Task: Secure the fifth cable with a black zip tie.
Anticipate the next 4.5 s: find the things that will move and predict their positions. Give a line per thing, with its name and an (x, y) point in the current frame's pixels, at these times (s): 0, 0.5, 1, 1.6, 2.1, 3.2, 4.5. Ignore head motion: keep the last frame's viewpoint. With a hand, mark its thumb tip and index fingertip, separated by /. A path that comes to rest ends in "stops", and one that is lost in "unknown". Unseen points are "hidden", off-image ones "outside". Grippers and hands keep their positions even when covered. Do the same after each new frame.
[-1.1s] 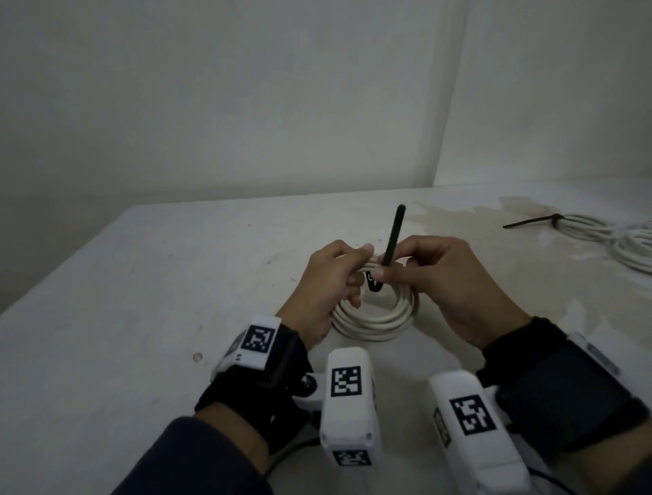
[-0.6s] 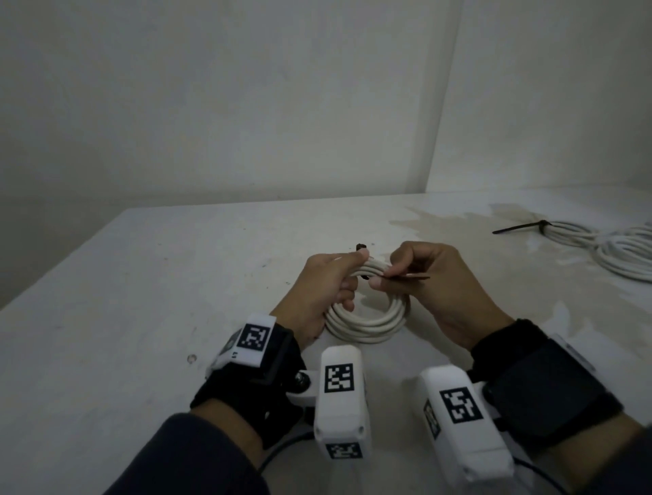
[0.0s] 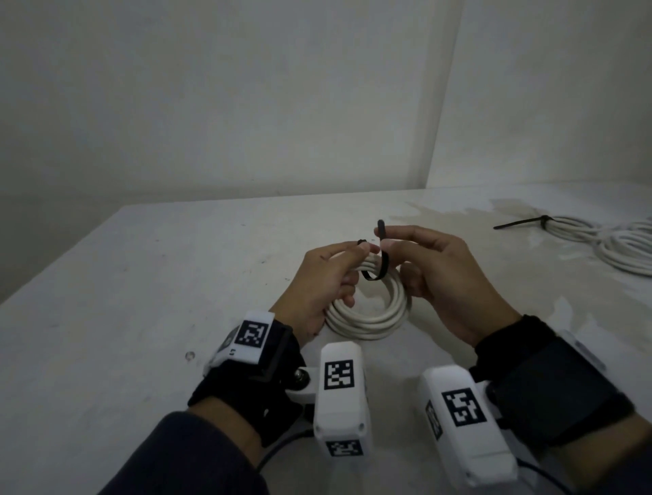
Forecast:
coiled white cable: (368, 301) (369, 301) (369, 302) (370, 301) (371, 301) (374, 303) (419, 321)
black zip tie: (384, 265) (387, 275) (388, 275) (387, 275) (389, 275) (380, 253) (437, 251)
left hand: (366, 246)/(379, 253) (368, 242)/(385, 250) (369, 239)/(389, 249) (370, 236)/(390, 245) (373, 238)/(392, 244) (376, 238)/(398, 248) (433, 256)/(445, 278)
right hand: (384, 242)/(376, 235) (382, 258)/(367, 235) (380, 260)/(368, 240) (380, 252)/(370, 239) (379, 249)/(371, 237) (373, 264)/(380, 251) (437, 217)/(437, 223)

